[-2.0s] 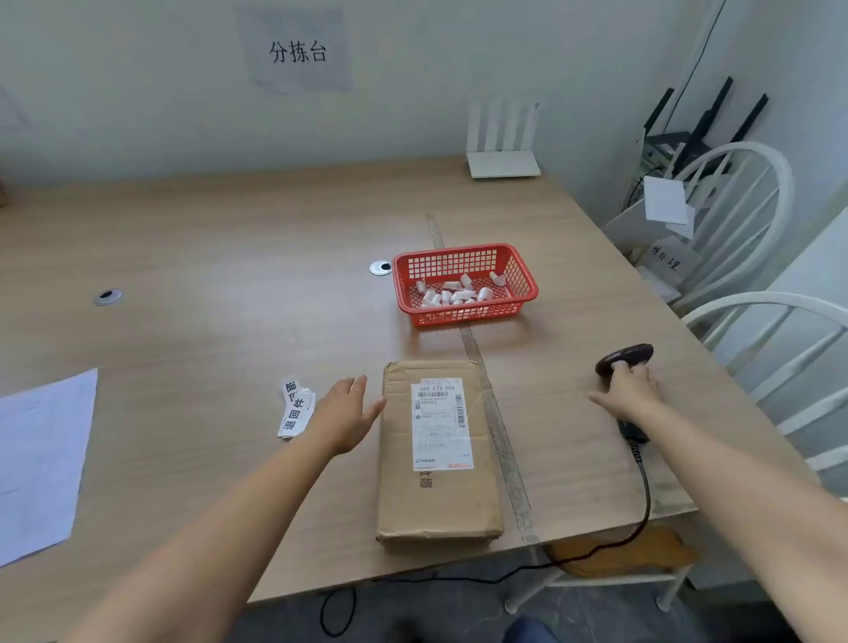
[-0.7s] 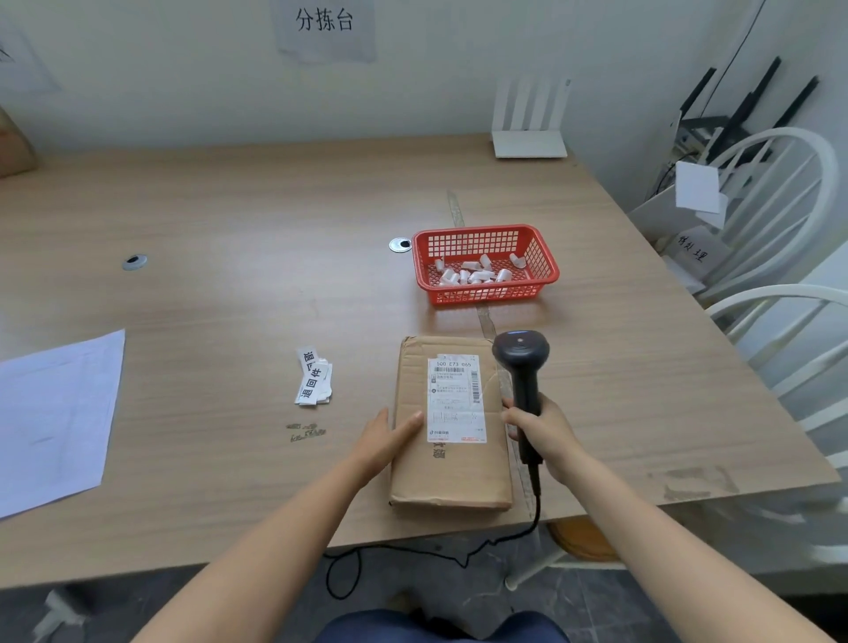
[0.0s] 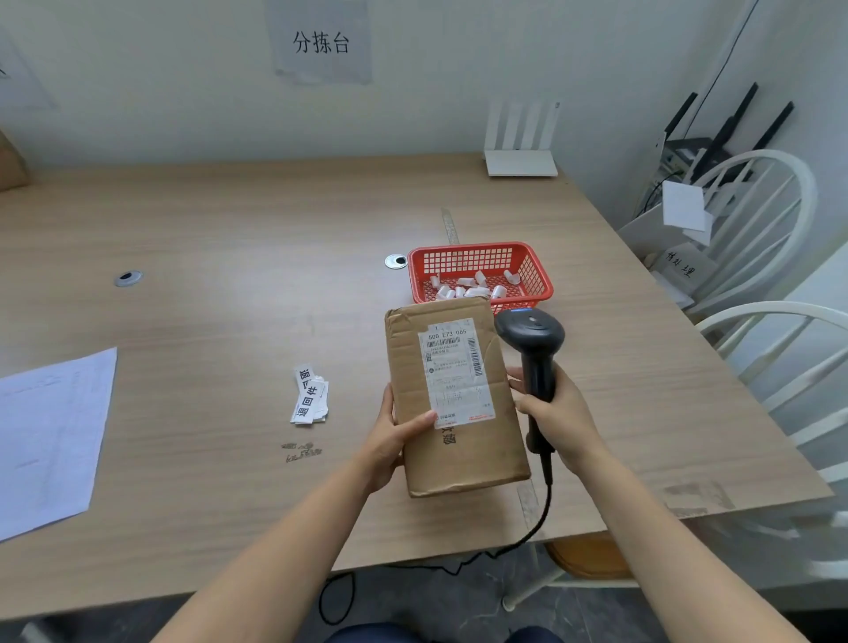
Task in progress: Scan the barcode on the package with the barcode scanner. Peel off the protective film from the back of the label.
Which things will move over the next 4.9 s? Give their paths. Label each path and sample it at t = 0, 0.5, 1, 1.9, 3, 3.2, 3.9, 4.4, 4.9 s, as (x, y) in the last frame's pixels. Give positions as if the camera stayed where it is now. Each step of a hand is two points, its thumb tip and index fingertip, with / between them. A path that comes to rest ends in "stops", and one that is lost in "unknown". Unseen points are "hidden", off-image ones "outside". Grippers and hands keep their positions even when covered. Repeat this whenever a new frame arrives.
black barcode scanner: (535, 367) (515, 414) (513, 418) (556, 416) (561, 422) stops
white 退回件 label: (306, 402) (306, 402) (306, 402) (306, 402) (306, 402) (307, 394) (315, 396) (314, 390) (330, 342)
left hand: (440, 417)/(420, 381) (450, 408)/(428, 375) (445, 406)/(425, 372) (442, 408)/(425, 404) (344, 422)/(342, 414) (312, 416)/(308, 406) (310, 413)/(302, 401) (301, 403)/(302, 400) (314, 354)/(314, 349)
right hand: (516, 400)/(513, 370) (488, 433)/(489, 420) (483, 437)/(485, 422) (531, 424)/(538, 416) (525, 378)/(535, 362) (397, 384)/(391, 377) (339, 413)/(335, 408) (343, 406)/(340, 403) (327, 352)/(330, 356)

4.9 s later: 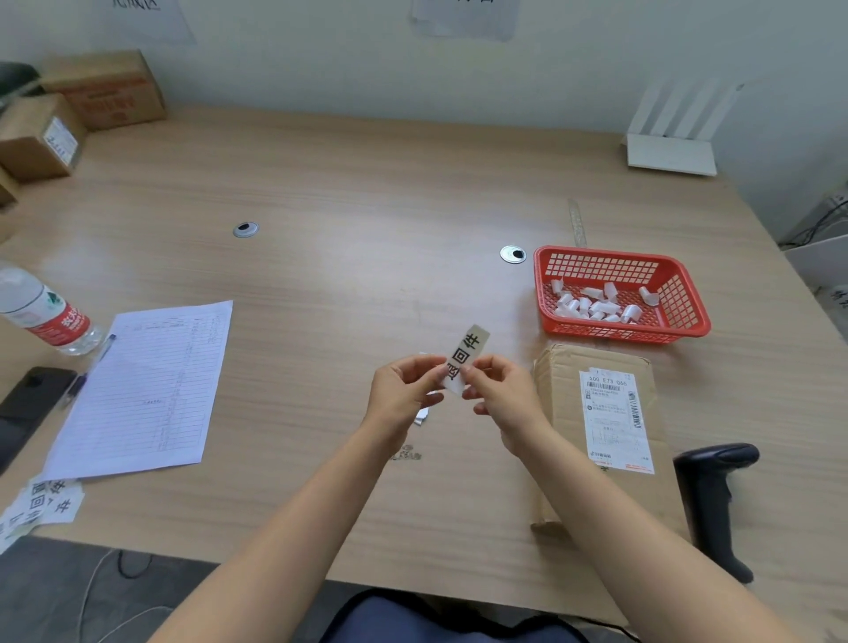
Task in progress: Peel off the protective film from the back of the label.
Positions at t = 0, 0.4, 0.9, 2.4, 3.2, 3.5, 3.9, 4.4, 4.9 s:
white 退回件 label: (464, 354) (497, 343) (505, 345) (501, 365) (502, 369) (504, 370) (511, 386) (519, 390) (521, 400)
left hand: (448, 367)/(450, 362) (473, 371)/(479, 369) (481, 371)/(487, 373) (505, 369)/(510, 371) (508, 378)/(522, 378) (510, 377)/(527, 384) (509, 386)/(521, 395) (514, 389)/(526, 398) (512, 399)/(524, 405)
right hand: (460, 366)/(467, 373) (494, 355)/(502, 363) (502, 356)/(508, 366) (511, 369)/(505, 367) (521, 382)/(511, 372) (521, 383)/(511, 373) (516, 385)/(511, 393) (521, 386)/(518, 396) (525, 397)/(520, 400)

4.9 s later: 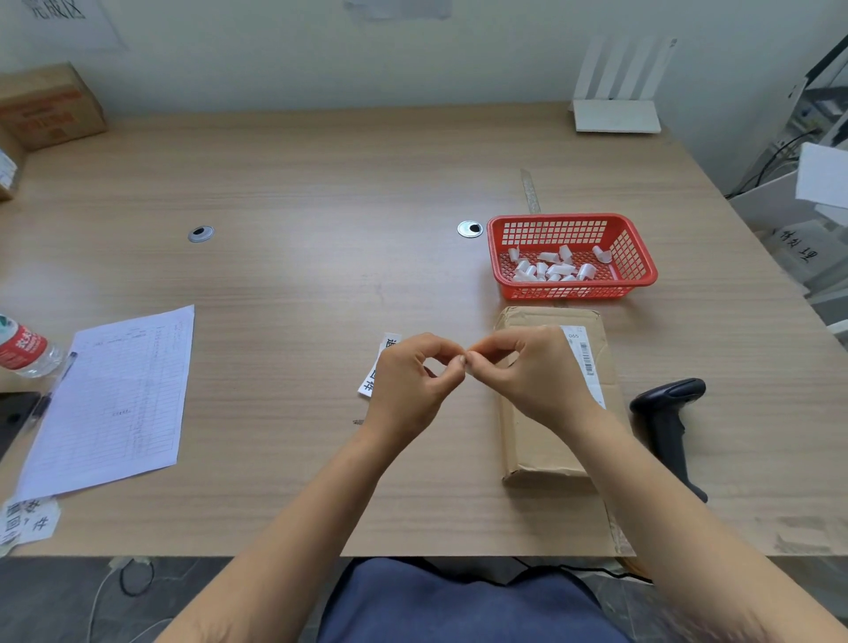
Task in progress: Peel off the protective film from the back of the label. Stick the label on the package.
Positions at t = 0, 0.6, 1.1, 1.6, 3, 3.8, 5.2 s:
white 退回件 label: (465, 357) (475, 368) (473, 365) (464, 358) (459, 333) (581, 306) (585, 271)
white label backing film: hidden hidden hidden hidden (458, 333) (514, 315) (530, 276)
left hand: (457, 356)/(468, 361) (466, 362)/(476, 368) (474, 359)/(482, 371) (475, 364)/(483, 372) (481, 348)/(491, 354) (489, 313)/(497, 322) (584, 284)/(596, 284)
right hand: (467, 353)/(463, 356) (475, 361)/(470, 364) (476, 365)/(472, 361) (477, 369)/(482, 372) (483, 347)/(483, 345) (616, 296)/(613, 306) (599, 267)/(598, 265)

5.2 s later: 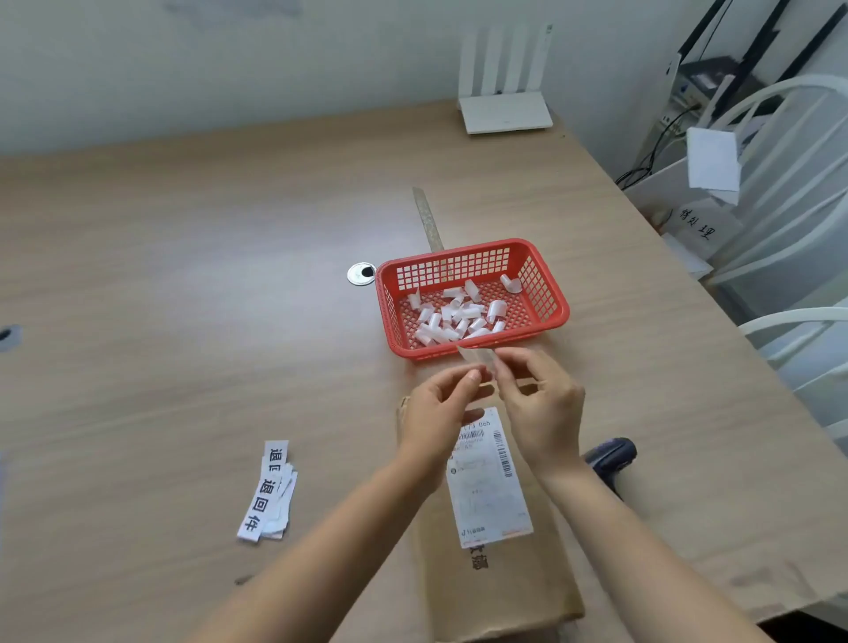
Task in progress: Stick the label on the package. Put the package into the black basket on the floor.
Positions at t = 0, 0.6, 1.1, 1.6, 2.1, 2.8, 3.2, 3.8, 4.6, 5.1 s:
brown cardboard package: (489, 501) (489, 501) (489, 501) (489, 501) (489, 501) (480, 504) (491, 516) outside outside outside
white 退回件 label: (478, 359) (460, 397) (454, 398) (457, 400) (456, 402) (458, 407) (485, 404) outside outside outside
left hand: (480, 375)/(495, 372) (435, 410)/(445, 422) (430, 403)/(441, 412) (440, 397)/(423, 396) (415, 400)/(402, 396) (459, 560)/(411, 500) (455, 603)/(423, 500) outside outside outside
right hand: (493, 357)/(492, 351) (482, 386)/(488, 366) (479, 384)/(478, 388) (463, 392)/(475, 387) (491, 389)/(500, 377) (518, 526)/(535, 482) (524, 562)/(559, 504) outside outside outside

